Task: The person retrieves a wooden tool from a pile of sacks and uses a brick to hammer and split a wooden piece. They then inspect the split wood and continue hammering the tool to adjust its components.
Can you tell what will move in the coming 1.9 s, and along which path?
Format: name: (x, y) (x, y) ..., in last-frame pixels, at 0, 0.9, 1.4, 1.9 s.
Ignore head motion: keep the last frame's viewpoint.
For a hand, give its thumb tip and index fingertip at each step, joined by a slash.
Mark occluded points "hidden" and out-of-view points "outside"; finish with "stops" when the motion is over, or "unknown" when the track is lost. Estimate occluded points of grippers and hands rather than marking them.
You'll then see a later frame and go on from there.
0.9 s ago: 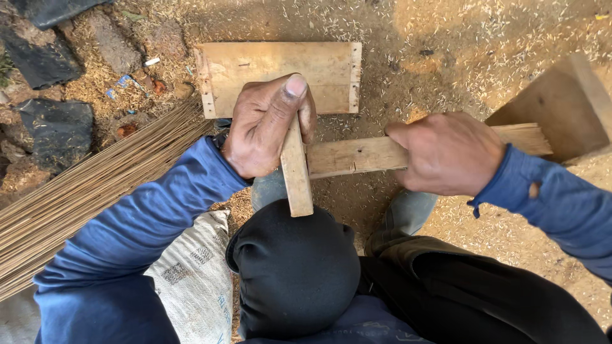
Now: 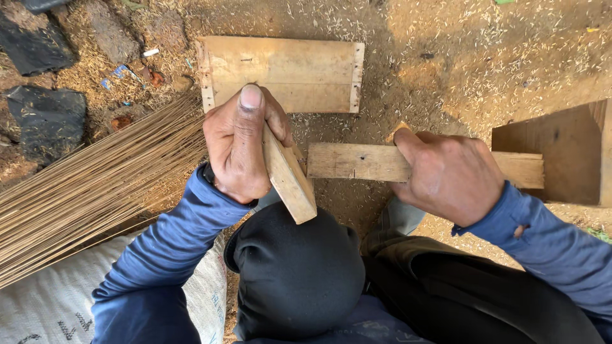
short wooden board: (285, 168) (292, 168) (287, 177) (287, 183)
long wooden slat with attached end panel: (447, 165) (456, 167) (454, 182) (451, 176)
left hand: (242, 94)/(276, 138) (259, 90)/(286, 134) (236, 107)/(273, 142) (224, 123)/(263, 150)
right hand: (396, 184)/(410, 152) (404, 184)/(415, 153) (406, 193)/(422, 164) (408, 180)/(423, 156)

